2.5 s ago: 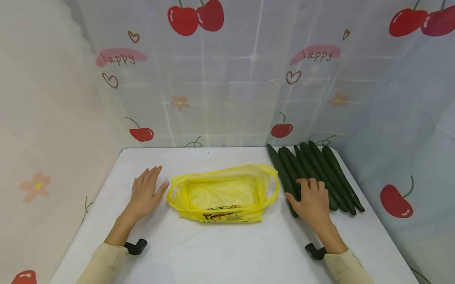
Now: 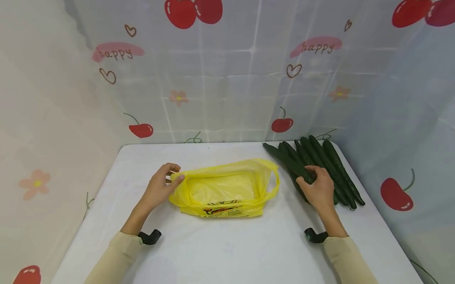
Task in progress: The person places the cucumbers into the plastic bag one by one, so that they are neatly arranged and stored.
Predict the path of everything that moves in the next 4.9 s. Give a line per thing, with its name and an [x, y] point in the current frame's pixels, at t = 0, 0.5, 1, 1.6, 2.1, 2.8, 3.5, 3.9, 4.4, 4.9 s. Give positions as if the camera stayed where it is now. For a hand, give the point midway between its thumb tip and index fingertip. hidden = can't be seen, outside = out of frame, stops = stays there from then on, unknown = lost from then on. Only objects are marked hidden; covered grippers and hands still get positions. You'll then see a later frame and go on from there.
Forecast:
dark green cucumber: [291, 165] [294, 164] [296, 162] [282, 165] [257, 177] [236, 176] [225, 177] [225, 178] [225, 180] [228, 181]
left hand: [183, 173] [182, 180] [181, 179] [182, 184] [182, 179] stops
right hand: [305, 173] [312, 174] [316, 172] [308, 175] [284, 181] [257, 177] [247, 178] [250, 177] [252, 180] [255, 177]

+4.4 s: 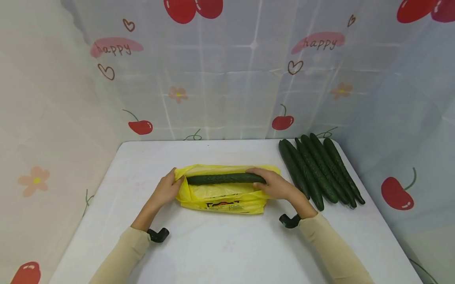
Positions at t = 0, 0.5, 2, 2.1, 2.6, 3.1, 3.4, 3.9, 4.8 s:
dark green cucumber: [294, 170] [294, 170] [294, 170] [294, 170] [295, 170] [295, 170] [295, 171] [300, 166] [301, 164]
right hand: [252, 178] [254, 176] [298, 172] [301, 173] [302, 179] [302, 181] [302, 181] [308, 172] [312, 169]

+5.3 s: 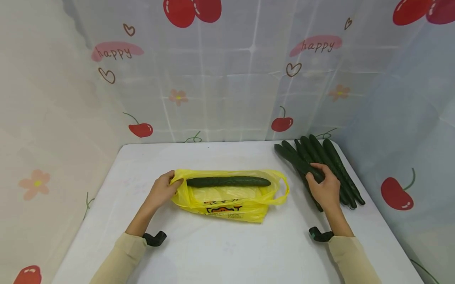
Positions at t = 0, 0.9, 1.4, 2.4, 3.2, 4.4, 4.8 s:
dark green cucumber: [300, 163] [279, 169] [258, 180] [223, 186] stops
left hand: [183, 180] [184, 178] [186, 179] [187, 188] [185, 188] [190, 187] [191, 187]
right hand: [313, 169] [300, 174] [280, 183] [240, 184] [238, 186] [244, 196] [244, 197]

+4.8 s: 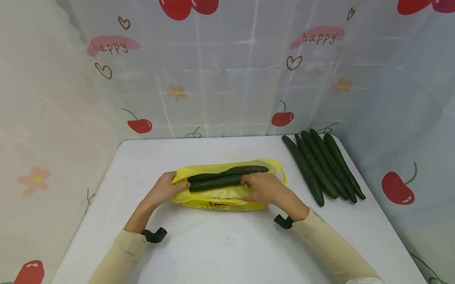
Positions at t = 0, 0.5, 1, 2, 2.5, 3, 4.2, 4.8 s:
dark green cucumber: [306, 170] [306, 170] [306, 170] [303, 170] [303, 170] [303, 170] [309, 163] [310, 160]
right hand: [243, 193] [253, 178] [294, 164] [313, 182] [314, 181] [314, 180] [323, 170] [325, 169]

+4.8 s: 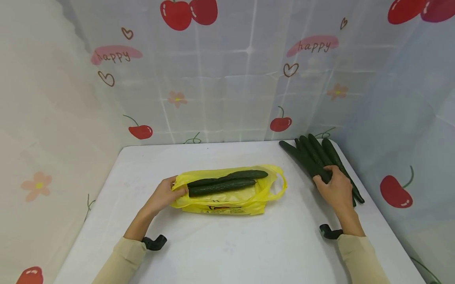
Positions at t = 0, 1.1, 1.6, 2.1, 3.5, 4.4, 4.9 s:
dark green cucumber: [306, 163] [290, 163] [273, 175] [249, 186] [225, 192] [230, 195] [231, 193]
right hand: [323, 172] [315, 175] [301, 182] [281, 187] [245, 190] [262, 193] [267, 191]

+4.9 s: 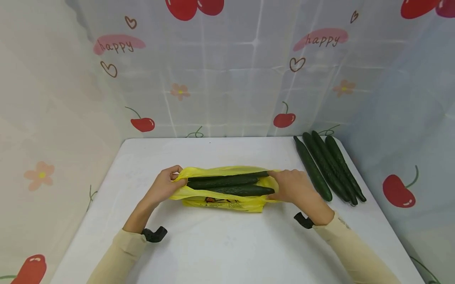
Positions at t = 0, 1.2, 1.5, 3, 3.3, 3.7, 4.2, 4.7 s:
left hand: [187, 180] [186, 172] stops
right hand: [270, 187] [274, 172] [301, 158] [319, 178] [319, 177] [320, 176] [324, 171] [325, 170]

